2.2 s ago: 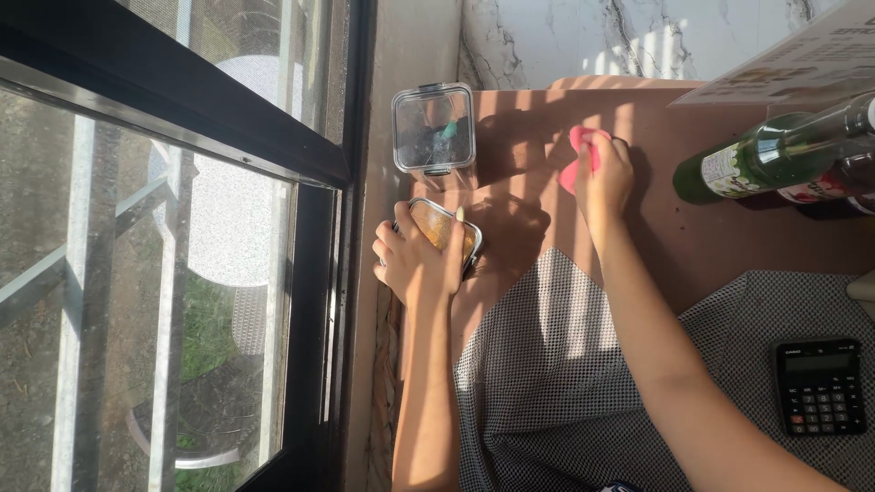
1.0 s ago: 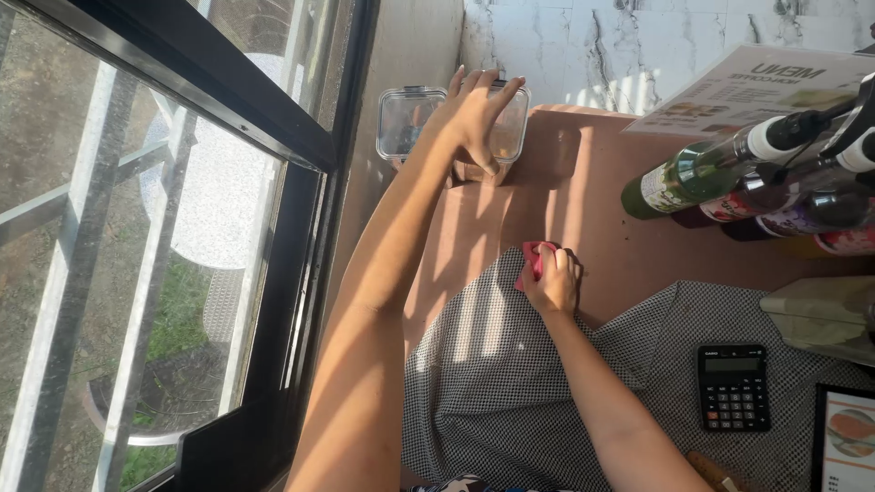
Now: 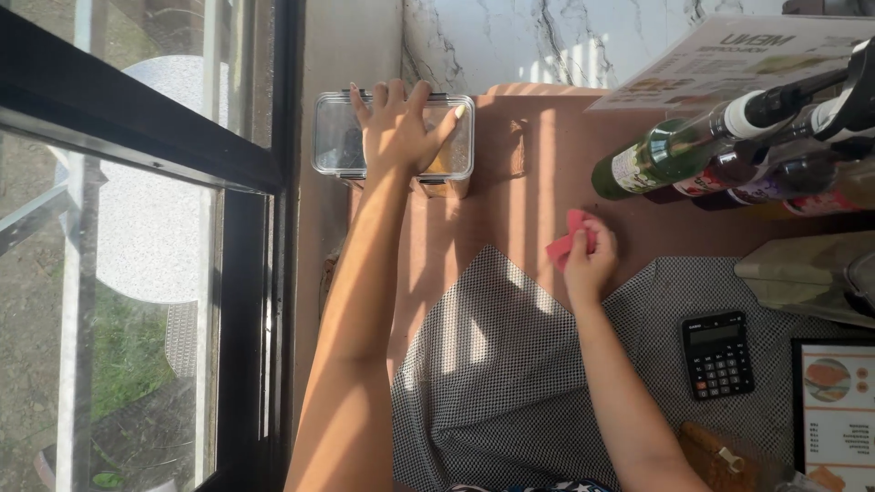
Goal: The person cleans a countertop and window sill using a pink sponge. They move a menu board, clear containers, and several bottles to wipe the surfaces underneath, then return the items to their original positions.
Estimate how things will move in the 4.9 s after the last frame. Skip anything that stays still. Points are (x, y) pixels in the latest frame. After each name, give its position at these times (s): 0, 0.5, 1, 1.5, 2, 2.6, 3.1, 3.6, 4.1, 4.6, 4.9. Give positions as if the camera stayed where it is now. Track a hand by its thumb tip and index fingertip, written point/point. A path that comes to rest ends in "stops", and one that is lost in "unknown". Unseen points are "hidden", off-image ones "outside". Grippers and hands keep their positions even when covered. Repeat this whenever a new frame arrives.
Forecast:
pink sponge: (570, 239) (612, 212) (584, 132) (523, 113) (568, 142) (516, 90) (509, 86) (479, 106) (540, 329) outside outside
left hand: (462, 110)/(426, 91) (462, 108)/(426, 94) (459, 111)/(425, 96) (458, 115)/(423, 98) (464, 119)/(427, 101) (462, 123)/(427, 107) (460, 122)/(424, 105) (463, 116)/(429, 98) (454, 99)/(424, 67) (637, 292)/(605, 295) outside/(763, 467)
right hand: (580, 232)/(584, 226) (593, 222)/(616, 215) (579, 145)/(608, 125) (503, 121)/(520, 99) (563, 146)/(593, 122) (515, 97)/(527, 93) (528, 105)/(520, 79) (496, 135)/(484, 117) (547, 343)/(546, 319) outside outside

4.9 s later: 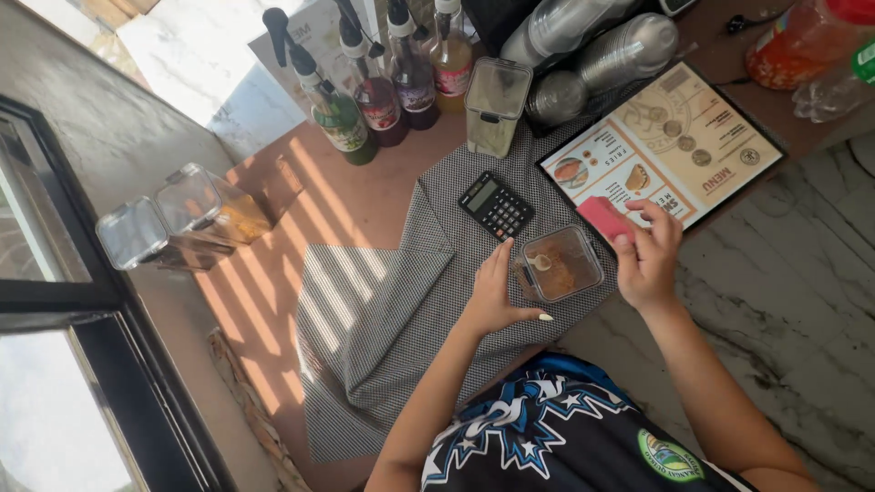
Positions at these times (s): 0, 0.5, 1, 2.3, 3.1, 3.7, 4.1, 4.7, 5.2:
pink sponge: (606, 220) (555, 289) (614, 231) (482, 271) (476, 253) (514, 265) (546, 275) (448, 299) (371, 360)
clear container of brown powder: (558, 265) (561, 270) (518, 306) (329, 245) (278, 199) (280, 214) stops
green syrup pump bottle: (339, 120) (339, 120) (339, 120) (339, 120) (339, 120) (375, 132) (366, 149) (381, 331) (391, 323)
left hand: (543, 316)/(508, 239) (578, 312)/(524, 253) (539, 350)/(482, 299) (327, 290)/(310, 226) (285, 227)/(257, 191) (357, 135)/(306, 94) (367, 147)/(337, 122) (364, 332)/(339, 323) (408, 358)/(368, 337)
right hand: (614, 235)/(613, 217) (572, 311)/(554, 298) (632, 225)/(615, 228) (492, 253)/(476, 257) (488, 235)/(473, 237) (531, 248)/(515, 250) (564, 260)/(541, 262) (459, 300)/(431, 272) (377, 372)/(347, 355)

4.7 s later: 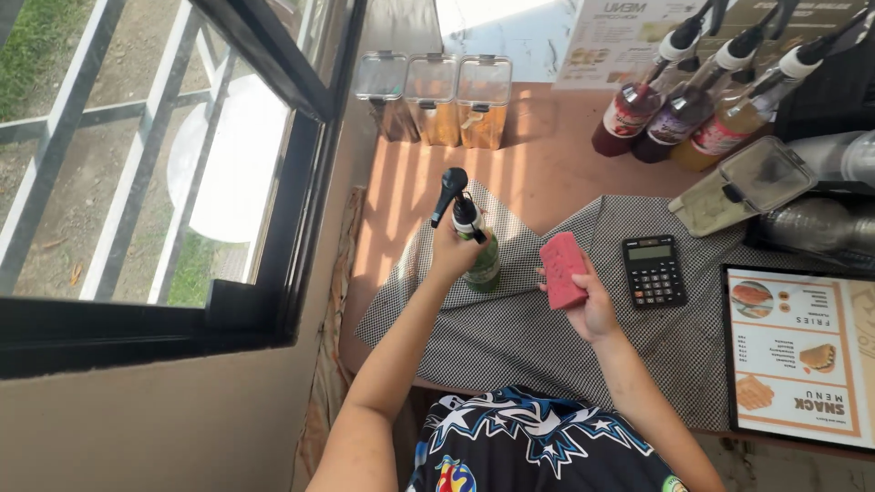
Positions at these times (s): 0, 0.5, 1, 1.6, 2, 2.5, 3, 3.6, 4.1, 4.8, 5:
pink sponge: (563, 269) (492, 249) (517, 298) (509, 257) (552, 261) (483, 228) (492, 248) (492, 219) (498, 228) (509, 246) (515, 265)
green syrup pump bottle: (476, 250) (483, 254) (497, 244) (491, 246) (480, 260) (473, 262) (468, 260) (467, 282) (461, 332) (472, 284) (477, 281)
left hand: (489, 231)/(478, 209) (501, 278)/(485, 238) (510, 267)/(489, 228) (505, 273)/(492, 237) (490, 259)/(480, 208) (494, 250)/(483, 221) (487, 250)/(468, 230) (474, 278)/(455, 261) (445, 347)/(447, 311) (453, 275)/(447, 238) (469, 253)/(459, 226)
right hand: (576, 276)/(566, 240) (487, 261)/(479, 230) (536, 311)/(518, 281) (504, 283)/(503, 258) (555, 274)/(565, 237) (494, 242)/(478, 229) (501, 262)/(504, 230) (502, 217)/(487, 206) (450, 283)/(435, 284) (533, 256)/(510, 248) (520, 298)/(521, 253)

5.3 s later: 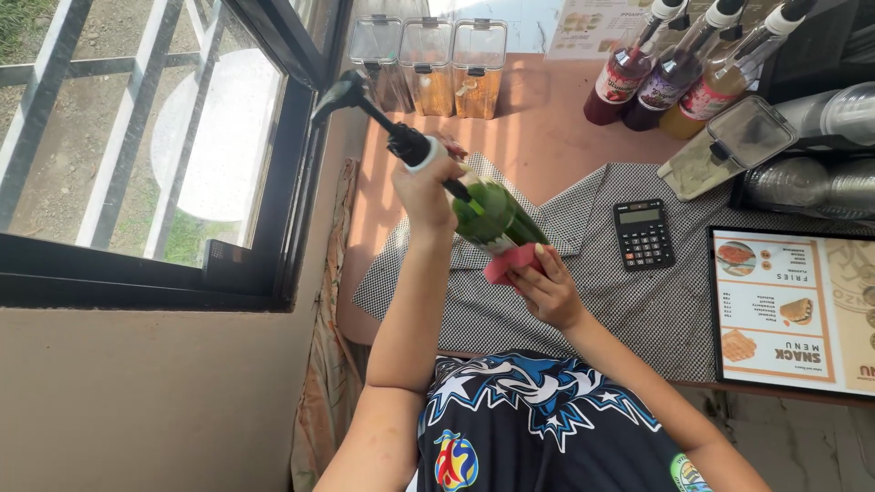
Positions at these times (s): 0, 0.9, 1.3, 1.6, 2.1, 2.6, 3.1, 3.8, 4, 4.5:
pink sponge: (513, 262) (633, 289) (679, 316) (712, 328) (641, 288) (564, 201) (542, 208) (547, 199) (534, 200) (570, 208)
green syrup pump bottle: (484, 215) (413, 160) (400, 159) stops
red syrup pump bottle: (619, 78) (619, 78) (656, 89) (654, 85) (572, 197) (524, 257) (516, 249) (527, 248) (527, 261) (532, 248)
left hand: (452, 163)/(446, 146) (437, 167)/(400, 172) (676, 83)/(671, 12) (664, 98)/(657, 50) (590, 198)/(580, 158) (553, 235)/(536, 203) (549, 222)/(524, 197) (555, 216)/(535, 199) (547, 211)/(540, 202) (558, 224)/(535, 196)
right hand: (518, 281)/(507, 269) (650, 295)/(647, 281) (704, 330)/(694, 316) (743, 344)/(730, 329) (667, 294)/(663, 262) (538, 220)/(550, 195) (535, 221)/(538, 210) (546, 219)/(541, 193) (535, 222)/(524, 201) (558, 219)/(569, 203)

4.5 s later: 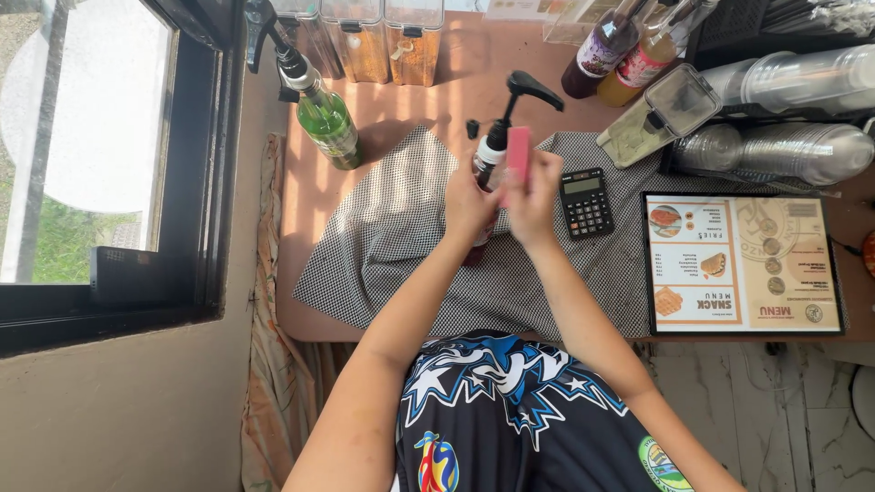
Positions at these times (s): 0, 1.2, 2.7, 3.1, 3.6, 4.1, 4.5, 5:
pink sponge: (517, 161) (469, 160) (419, 192) (445, 189) (453, 209) (520, 187) (459, 192) (527, 229)
red syrup pump bottle: (483, 205) (453, 236) (425, 231) (422, 223) (433, 221) (446, 211) (453, 210) (477, 217)
left hand: (505, 179)/(480, 149) (486, 163)/(467, 150) (399, 160)/(398, 149) (412, 168)/(410, 156) (452, 164)/(452, 172) (472, 145)/(461, 144) (489, 122)/(482, 124) (511, 164)/(507, 155)
right hand: (506, 174)/(516, 157) (446, 184)/(455, 156) (404, 237)/(391, 193) (435, 194)/(436, 185) (444, 219)/(450, 193) (525, 191)/(526, 179) (445, 203)/(449, 190) (548, 224)/(525, 214)

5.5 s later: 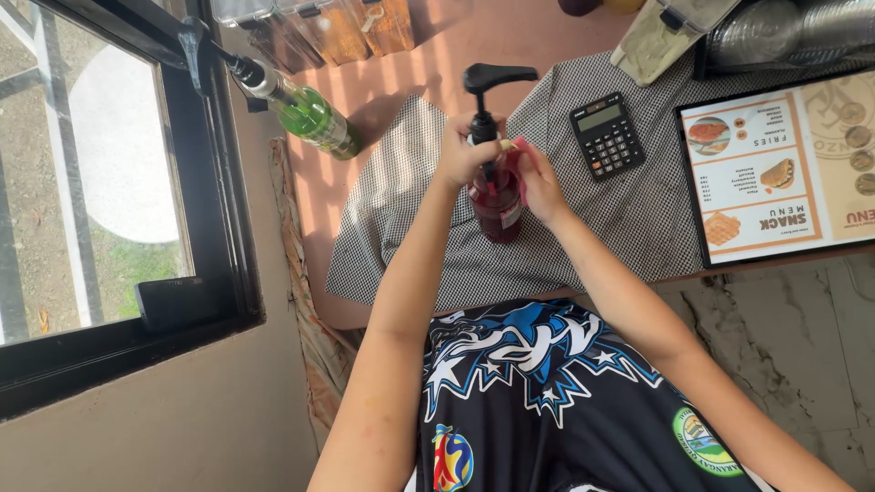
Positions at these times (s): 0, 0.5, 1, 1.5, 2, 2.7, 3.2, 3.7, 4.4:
pink sponge: (520, 161) (559, 144) (485, 178) (506, 225) (479, 224) (473, 233) (459, 201) (457, 302) (423, 186)
red syrup pump bottle: (495, 195) (496, 195) (495, 193) (499, 185) (471, 176) (450, 255) (459, 278) (438, 223) (449, 245)
left hand: (504, 145)/(504, 130) (508, 127)/(503, 120) (517, 111)/(515, 115) (515, 131)/(502, 122) (454, 117)/(445, 113) (410, 252)/(401, 225) (388, 272)/(393, 240) (368, 197)/(358, 167) (355, 237)/(348, 203)
right hand: (528, 152)/(508, 146) (576, 136)/(554, 128) (485, 189)/(483, 173) (513, 227)/(504, 223) (488, 238)/(479, 233) (475, 247)/(473, 223) (476, 202)/(453, 195) (470, 299)/(458, 291) (436, 186)/(421, 202)

